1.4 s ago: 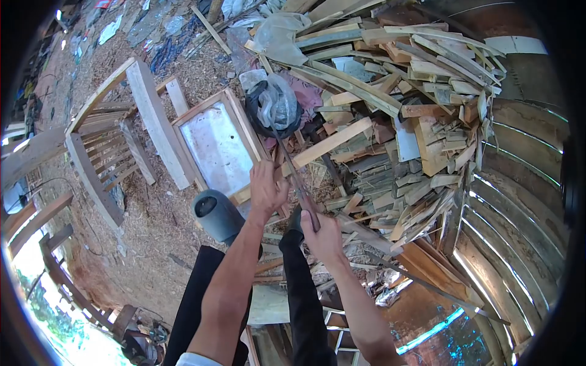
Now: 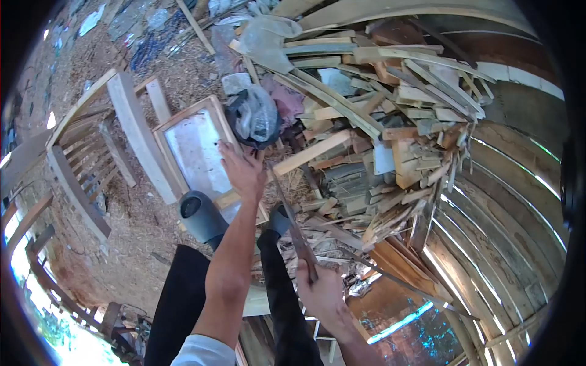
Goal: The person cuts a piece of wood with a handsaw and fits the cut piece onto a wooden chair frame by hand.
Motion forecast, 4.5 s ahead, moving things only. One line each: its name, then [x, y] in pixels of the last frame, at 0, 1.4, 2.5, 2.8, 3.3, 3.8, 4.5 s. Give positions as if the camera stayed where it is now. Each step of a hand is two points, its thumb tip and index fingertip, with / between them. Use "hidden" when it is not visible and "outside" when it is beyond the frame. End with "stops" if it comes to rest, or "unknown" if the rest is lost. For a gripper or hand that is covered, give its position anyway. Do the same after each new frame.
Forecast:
handsaw with brown handle: [293, 224] [265, 160] [264, 153] [281, 190] [270, 151] [306, 176] [291, 147]
left hand: [248, 155]/[227, 143] [251, 153]/[229, 138] [247, 154]/[229, 137] [249, 155]/[231, 139] [246, 154]/[227, 137] [246, 156]/[229, 140] [219, 208]/[206, 198]
right hand: [301, 267]/[303, 259] [278, 190]/[284, 204] [266, 178]/[270, 191] [289, 227]/[293, 240] [272, 165]/[276, 175] [298, 200]/[298, 206] [275, 175]/[284, 177]

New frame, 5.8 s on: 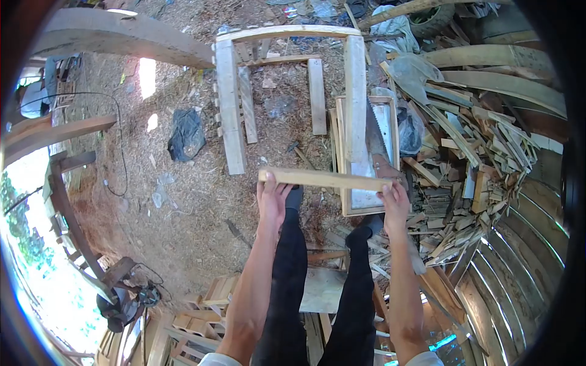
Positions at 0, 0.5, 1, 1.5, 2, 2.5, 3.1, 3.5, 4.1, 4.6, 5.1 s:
pale wooden slat: [326, 180] [304, 150] [305, 151] [308, 150] [308, 154] [299, 153] [301, 149] [300, 156] [299, 149] [300, 149] [298, 154]
left hand: [268, 172]/[271, 167] [242, 155]/[253, 151] [245, 154]/[250, 152] [246, 153]/[256, 150] [248, 156]/[245, 153] [230, 154]/[227, 155] [231, 159]/[225, 152] [231, 169]/[221, 156] [228, 161]/[222, 155] [226, 157]/[225, 152] [230, 162]/[228, 155]
right hand: [385, 186]/[388, 180] [354, 161]/[373, 148] [341, 164]/[375, 148] [350, 160]/[375, 145] [376, 152]/[380, 149] [360, 153]/[364, 147] [368, 151]/[369, 144] [363, 157]/[369, 149] [361, 150]/[368, 142] [368, 145]/[367, 140] [364, 152]/[365, 146]

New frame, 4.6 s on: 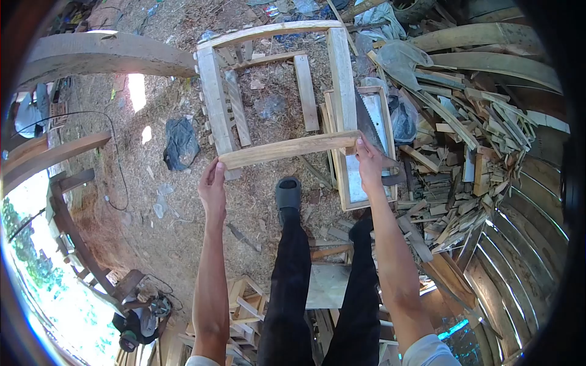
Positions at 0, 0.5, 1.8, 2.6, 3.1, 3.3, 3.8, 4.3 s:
pale wooden slat: [290, 148] [289, 154] [291, 155] [292, 152] [295, 152] [296, 155] [352, 174] [317, 129]
left hand: [218, 163]/[217, 159] [222, 168]/[220, 161] [220, 161]/[229, 161] [223, 161]/[227, 161] [222, 161]/[228, 159] [227, 163]/[230, 161] [300, 182]/[273, 171] [316, 137]/[313, 118]
right hand: [360, 138]/[359, 133] [357, 145]/[358, 138] [360, 145]/[349, 145] [360, 141]/[352, 142] [359, 141]/[355, 138] [362, 144]/[362, 140] [411, 191]/[412, 179] [356, 125]/[363, 115]

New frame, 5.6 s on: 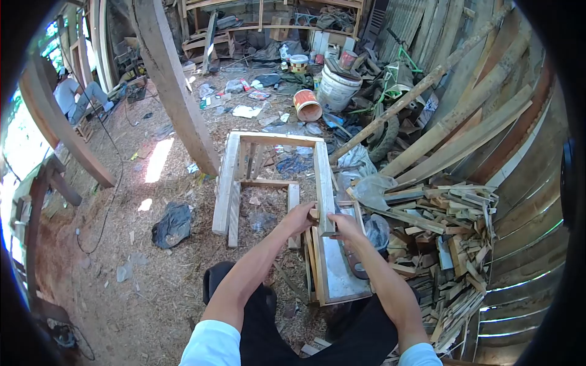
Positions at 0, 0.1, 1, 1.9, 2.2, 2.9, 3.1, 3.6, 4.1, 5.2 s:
pale wooden slat: [311, 221] [311, 223] [307, 224] [306, 227] [306, 229] [313, 228] [318, 229] [328, 225] [303, 206] [279, 220]
left hand: [318, 223]/[318, 208] [318, 224]/[318, 209] [314, 222]/[317, 205] [312, 223]/[318, 205] [313, 228]/[315, 214] [322, 220]/[317, 206] [329, 216]/[318, 198] [306, 238]/[297, 223] [243, 205]/[243, 209] [217, 213]/[216, 213]
right hand: [329, 213]/[325, 219] [327, 212]/[324, 219] [323, 216]/[324, 219] [326, 213]/[327, 216] [326, 213]/[326, 216] [325, 218]/[326, 216] [334, 206]/[331, 194] [363, 191]/[360, 185] [367, 208]/[360, 208] [335, 221]/[334, 218]

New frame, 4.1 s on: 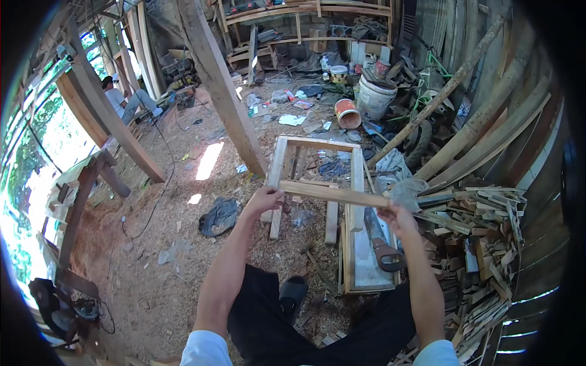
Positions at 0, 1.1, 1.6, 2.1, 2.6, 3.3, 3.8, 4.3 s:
pale wooden slat: [334, 195] [314, 208] [314, 224] [311, 230] [312, 227] [311, 227] [310, 220] [312, 215]
left hand: [284, 191]/[284, 196] [262, 198]/[261, 199] [262, 218]/[259, 210] [261, 225]/[256, 218] [260, 218]/[257, 215] [261, 219]/[259, 215] [259, 208]/[256, 210] [263, 209]/[260, 209]
right hand: [391, 199]/[385, 200] [363, 211]/[363, 210] [360, 233]/[366, 225] [356, 238]/[362, 230] [357, 236]/[360, 226] [359, 232]/[361, 225] [360, 225]/[363, 219] [364, 222]/[363, 218]

